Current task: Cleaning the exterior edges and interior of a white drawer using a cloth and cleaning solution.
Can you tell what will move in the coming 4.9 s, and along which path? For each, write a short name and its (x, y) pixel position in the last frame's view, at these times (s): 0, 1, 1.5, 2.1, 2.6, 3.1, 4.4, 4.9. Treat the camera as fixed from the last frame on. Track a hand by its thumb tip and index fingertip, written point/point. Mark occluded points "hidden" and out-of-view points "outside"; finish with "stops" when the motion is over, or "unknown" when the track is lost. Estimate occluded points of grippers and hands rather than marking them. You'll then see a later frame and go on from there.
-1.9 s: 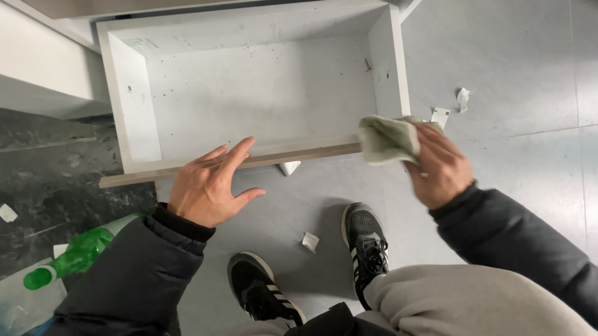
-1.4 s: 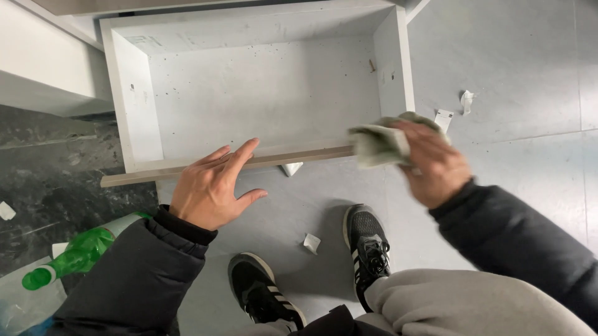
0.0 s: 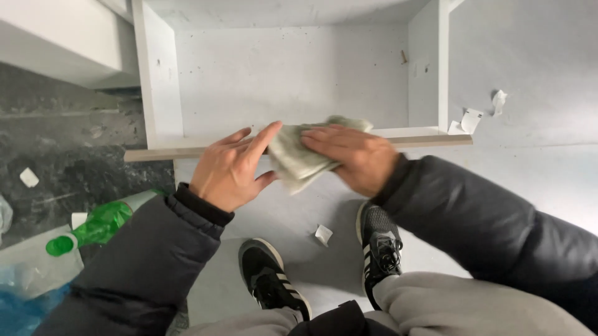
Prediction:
pale green cleaning cloth: (310, 151) (431, 139) (338, 129) (332, 155) (328, 163) (312, 144) (384, 189) (365, 196)
left hand: (274, 172)/(280, 124) (256, 167)/(224, 119) (311, 175)/(285, 141) (326, 168)/(326, 155) (304, 157)/(300, 150) (240, 123)/(249, 115) (322, 173)/(336, 152) (313, 167)/(329, 159)
right hand: (324, 159)/(310, 142) (464, 144)/(448, 127) (371, 116)/(332, 107) (330, 176)/(329, 172) (343, 161)/(337, 163) (380, 159)/(373, 149) (429, 185)/(406, 165) (432, 177)/(407, 168)

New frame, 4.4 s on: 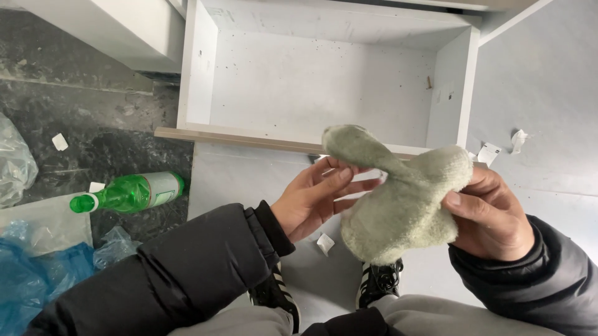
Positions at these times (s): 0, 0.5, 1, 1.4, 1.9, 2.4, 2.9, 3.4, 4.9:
pale green cleaning cloth: (404, 198) (384, 202) (375, 166) (382, 181) (477, 127) (314, 154) (447, 161) (444, 142) (447, 143)
left hand: (346, 175)/(360, 159) (338, 168)/(353, 164) (326, 176)/(321, 159) (408, 236)/(413, 232) (316, 165)/(297, 134) (257, 153)/(254, 127) (264, 154)/(259, 122) (355, 186)/(355, 149) (359, 190)/(355, 149)
right hand: (449, 199)/(429, 178) (453, 193)/(429, 181) (435, 185)/(440, 180) (451, 196)/(379, 175) (515, 159)/(494, 115) (320, 183)/(302, 156) (459, 184)/(448, 158) (446, 154)/(440, 151) (450, 157)/(451, 154)

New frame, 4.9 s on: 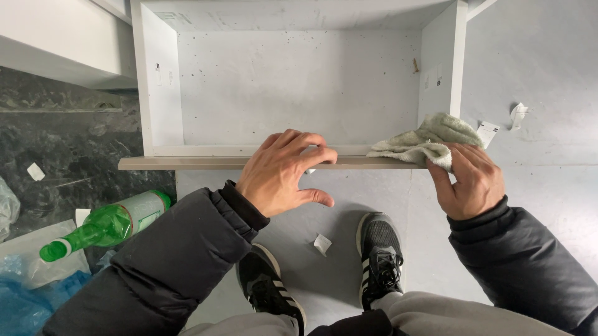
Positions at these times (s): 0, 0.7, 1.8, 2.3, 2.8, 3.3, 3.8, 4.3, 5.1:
pale green cleaning cloth: (430, 142) (430, 142) (430, 143) (430, 143) (430, 143) (430, 142) (430, 142) (429, 145) (435, 156)
left hand: (336, 207)/(329, 163) (337, 208)/(327, 164) (328, 154)/(323, 163) (332, 156)/(322, 165) (334, 157)/(323, 164) (333, 154)/(323, 161) (323, 153)/(321, 159) (319, 140)/(324, 127) (80, 108)/(86, 100)
right hand: (433, 157)/(434, 154) (432, 157)/(432, 152) (432, 159)/(432, 148) (432, 161)/(431, 151) (433, 162)/(432, 150) (431, 161)/(432, 148) (432, 161)/(432, 150) (429, 162)/(429, 152) (440, 181)/(434, 167)

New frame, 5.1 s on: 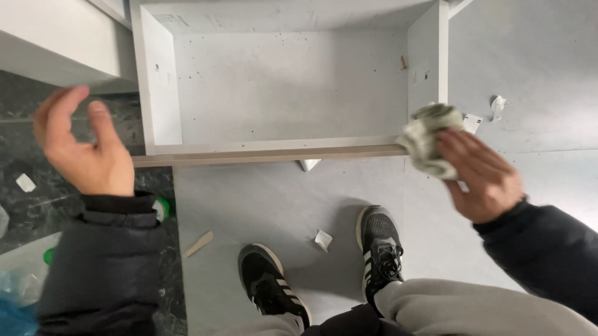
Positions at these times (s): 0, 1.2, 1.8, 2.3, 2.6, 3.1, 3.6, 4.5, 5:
pale green cleaning cloth: (432, 140) (345, 138) (155, 149) (397, 130) (201, 146) (317, 146) (418, 144) (439, 213) (475, 57)
left hand: (96, 104)/(101, 97) (129, 131)/(117, 126) (93, 168)/(115, 148) (81, 177)/(117, 149) (48, 194)/(83, 156) (104, 137)/(120, 121) (220, 128)/(197, 113) (215, 132)/(207, 131) (210, 136)/(206, 139)
right hand: (437, 163)/(432, 150) (342, 147)/(334, 153) (172, 159)/(198, 159) (373, 124)/(399, 137) (220, 159)/(230, 158) (315, 163)/(304, 144) (373, 168)/(373, 146) (479, 197)/(456, 203) (502, 56)/(492, 57)

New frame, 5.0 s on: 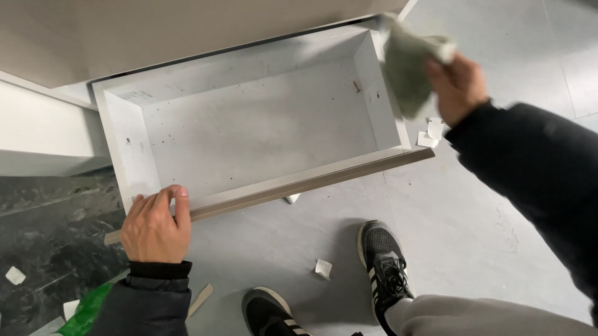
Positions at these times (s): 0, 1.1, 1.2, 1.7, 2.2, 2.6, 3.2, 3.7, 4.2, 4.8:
pale green cleaning cloth: (411, 67) (495, 160) (507, 171) (510, 168) (516, 101) (361, 128) (291, 224) (306, 188) (318, 181) (327, 182)
left hand: (181, 191)/(179, 194) (345, 85)/(348, 92) (340, 85)/(344, 89) (387, 114)/(391, 117) (297, 240)/(291, 222) (147, 188)/(137, 178) (140, 150)/(139, 152) (140, 145)/(137, 153) (145, 150)/(142, 157) (134, 150)/(130, 154)
right hand: (433, 62)/(426, 64) (547, 151)/(515, 138) (555, 160)/(528, 148) (525, 166)/(505, 154) (563, 99)/(512, 73) (388, 107)/(373, 102) (301, 209)/(298, 225) (315, 164)/(306, 189) (330, 153)/(318, 176) (344, 155)/(327, 174)

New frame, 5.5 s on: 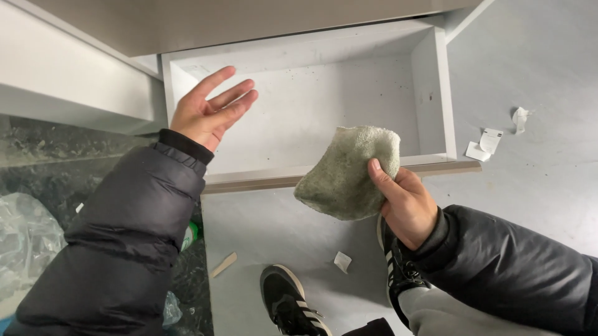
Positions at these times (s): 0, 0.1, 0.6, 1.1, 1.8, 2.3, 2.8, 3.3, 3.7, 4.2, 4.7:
pale green cleaning cloth: (350, 175) (347, 176) (340, 179) (337, 180) (335, 183) (337, 180) (343, 175) (348, 174) stops
left hand: (243, 110)/(231, 70) (248, 118)/(238, 76) (256, 115)/(254, 87) (283, 143)/(275, 107) (182, 107)/(163, 78) (184, 109)/(179, 102) (190, 111)/(191, 114) (187, 113)/(184, 112) (193, 115)/(191, 114) (196, 115)/(189, 115) (204, 126)/(198, 123)
right hand: (371, 149)/(353, 168) (367, 151)/(350, 170) (360, 153)/(342, 170) (361, 166)/(339, 162) (357, 168)/(334, 166) (357, 157)/(340, 172) (365, 153)/(345, 170) (369, 152)/(350, 168) (369, 152)/(351, 168) (377, 150)/(358, 167) (371, 149)/(353, 166)

